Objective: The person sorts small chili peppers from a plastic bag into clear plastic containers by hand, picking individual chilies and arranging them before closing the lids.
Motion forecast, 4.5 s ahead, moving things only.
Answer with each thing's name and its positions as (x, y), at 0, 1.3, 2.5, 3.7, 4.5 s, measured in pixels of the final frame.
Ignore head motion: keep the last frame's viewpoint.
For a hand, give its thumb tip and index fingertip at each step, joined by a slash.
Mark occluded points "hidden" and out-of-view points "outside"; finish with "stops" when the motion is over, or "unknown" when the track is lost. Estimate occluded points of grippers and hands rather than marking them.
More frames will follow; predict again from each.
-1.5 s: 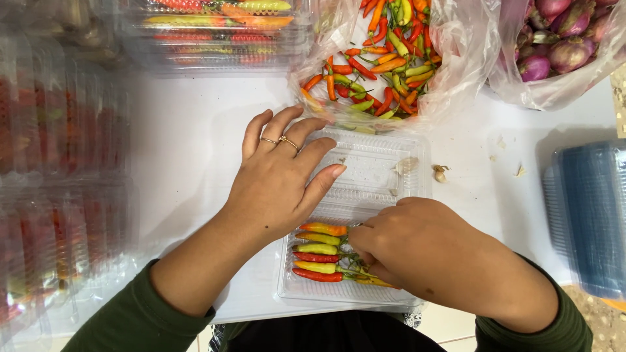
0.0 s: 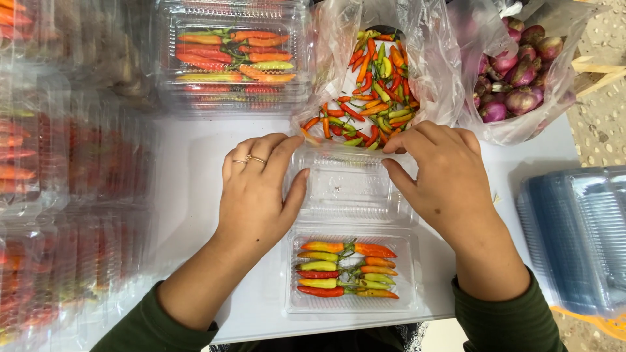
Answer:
clear clamshell container of chilies: (348, 264) (349, 228) (353, 211) (369, 183) (357, 150)
left hand: (303, 172)/(299, 138) (310, 177)/(291, 124) (307, 172)/(308, 174) (271, 157)/(317, 160) (298, 170)/(302, 142)
right hand: (388, 162)/(389, 151) (400, 127)/(402, 117) (432, 107)/(439, 83) (479, 96)/(429, 123) (472, 99)/(379, 95)

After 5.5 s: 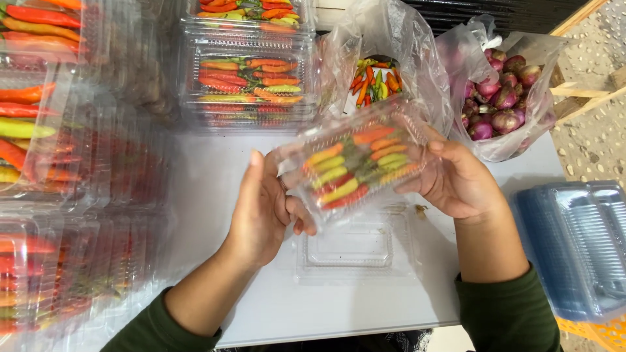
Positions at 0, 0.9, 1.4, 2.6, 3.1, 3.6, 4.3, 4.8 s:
clear clamshell container of chilies: (356, 164) (259, 70) (246, 69) stops
plastic bag of chilies: (379, 76) (379, 76) (379, 76) (379, 76) (368, 96) (378, 90) (387, 82) (381, 95)
left hand: (254, 154)/(307, 148) (260, 157)/(296, 148) (262, 159)/(297, 149) (306, 191)/(312, 163) (315, 192)/(322, 167) (327, 196)/(330, 172) stops
right hand: (429, 146)/(395, 118) (350, 29)/(337, 41) (303, 107)/(326, 53) (404, 126)/(399, 118) (370, 33)/(375, 11) outside/(431, 7) (361, 89)/(357, 96) (367, 135)/(363, 121)

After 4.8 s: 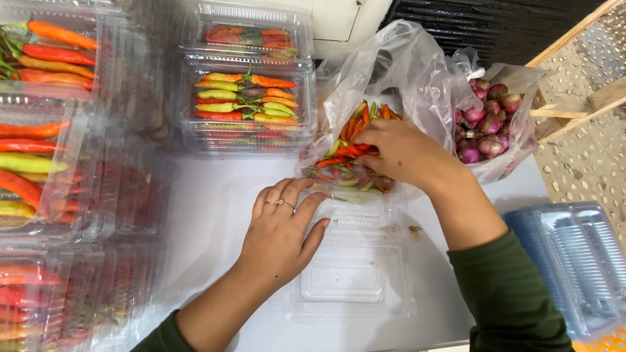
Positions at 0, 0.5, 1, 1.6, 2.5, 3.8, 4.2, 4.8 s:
long red chili: (358, 150) (364, 151) (326, 257) (315, 261) (322, 260) (335, 265) (326, 260) (326, 260)
slender yellow-orange chili: hidden hidden hidden hidden (346, 233) (328, 279) (323, 277) (303, 275)
yellow-green chili: hidden hidden hidden hidden hidden hidden (399, 141) (408, 152)
left hand: (326, 219)/(324, 197) (315, 212)/(315, 191) (304, 212)/(290, 176) (297, 214)/(286, 171) (307, 205)/(319, 188) (328, 279)/(327, 261) (322, 285)/(326, 263) (335, 229)/(324, 215)
right hand: (362, 159)/(358, 146) (387, 155)/(373, 141) (348, 261)/(339, 254) (328, 268)/(337, 261) (371, 245)/(370, 241) (394, 160)/(379, 142) (400, 151)/(394, 140) (428, 154)/(423, 141)

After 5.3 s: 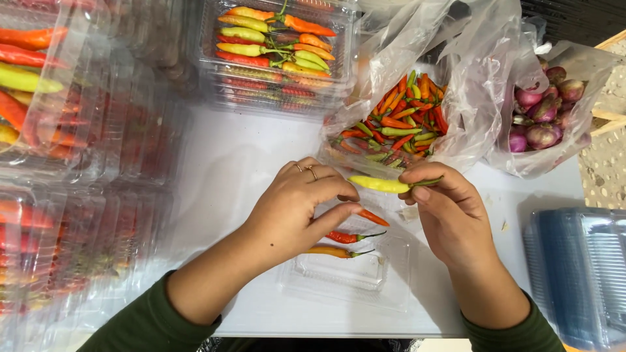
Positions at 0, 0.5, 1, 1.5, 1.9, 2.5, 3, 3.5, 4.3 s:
yellow-green chili: (379, 184) (348, 251) (325, 246) stops
red-orange chili with curved stem: (371, 216) (351, 214) (351, 214) (354, 219) (323, 264) (329, 255) (328, 256) (317, 262) (313, 269)
left hand: (360, 208)/(354, 204) (331, 180)/(335, 182) (335, 185)/(338, 185) (335, 186)/(337, 186) (334, 181)/(336, 181) (343, 226)/(341, 217) (340, 212)/(343, 208) (339, 208)/(340, 204) (344, 190)/(347, 166)
right hand: (419, 192)/(410, 179) (367, 256)/(359, 255) (345, 263)/(338, 255) (347, 226)/(345, 220) (344, 284)/(338, 282) (343, 276)/(337, 264) (337, 259)/(343, 256) (325, 274)/(340, 267) (422, 148)/(401, 116)

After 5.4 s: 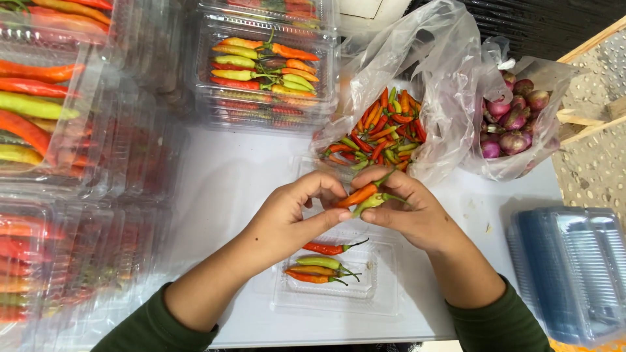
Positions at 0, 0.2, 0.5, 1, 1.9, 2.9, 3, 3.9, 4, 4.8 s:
light green chili: (368, 203) (362, 195) (350, 236) (311, 287) (318, 288) stops
plump orange chili: (358, 196) (354, 189) (330, 165) (338, 175) (343, 182) (354, 256) (353, 258) (356, 253) stops
left hand: (347, 214)/(342, 197) (342, 204)/(339, 191) (318, 177)/(311, 167) (320, 186)/(319, 179) (327, 189)/(322, 186) (328, 214)/(336, 205) (339, 233)/(346, 225) (345, 254)/(341, 234) (347, 245)/(342, 227) (332, 206)/(328, 204)
right hand: (364, 216)/(360, 182) (362, 205)/(357, 164) (343, 249)/(350, 238) (330, 289)/(325, 277) (348, 243)/(342, 233) (354, 270)/(354, 255) (360, 263)/(359, 254) (393, 199)/(392, 187) (407, 162)/(401, 150) (357, 95)/(361, 94)

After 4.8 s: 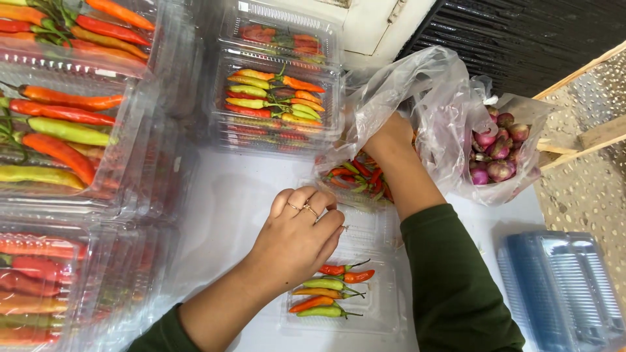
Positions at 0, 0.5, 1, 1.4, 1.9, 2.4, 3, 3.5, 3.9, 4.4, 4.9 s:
small red chili: hidden hidden (398, 188) (366, 212) (390, 221) (374, 278) (365, 279) stops
orange chili with long stem: hidden hidden (388, 186) (358, 211) (341, 192) (354, 198) (371, 228) (380, 274) (372, 282) (361, 291) (368, 292)
slender orange chili: hidden hidden (378, 178) (345, 211) (331, 187) (340, 197) (359, 222) (345, 199) (352, 210) (354, 212) (369, 236)
left hand: (339, 226)/(336, 225) (340, 226)/(336, 226) (351, 230)/(350, 199) (352, 232)/(346, 208) (334, 203)/(327, 182) (343, 212)/(337, 194) (360, 239)/(357, 218) (346, 214)/(341, 198) (353, 221)/(352, 208) (355, 224)/(354, 211) (362, 242)/(361, 221)
right hand: (358, 121)/(360, 121) (367, 134)/(369, 113) (395, 171)/(400, 130) (375, 204)/(372, 159) (396, 229)/(403, 182) (372, 287)/(357, 272) (376, 247)/(385, 229) (393, 287)/(389, 268) (376, 298)/(366, 280) (366, 295)/(372, 287) (375, 250)/(374, 231)

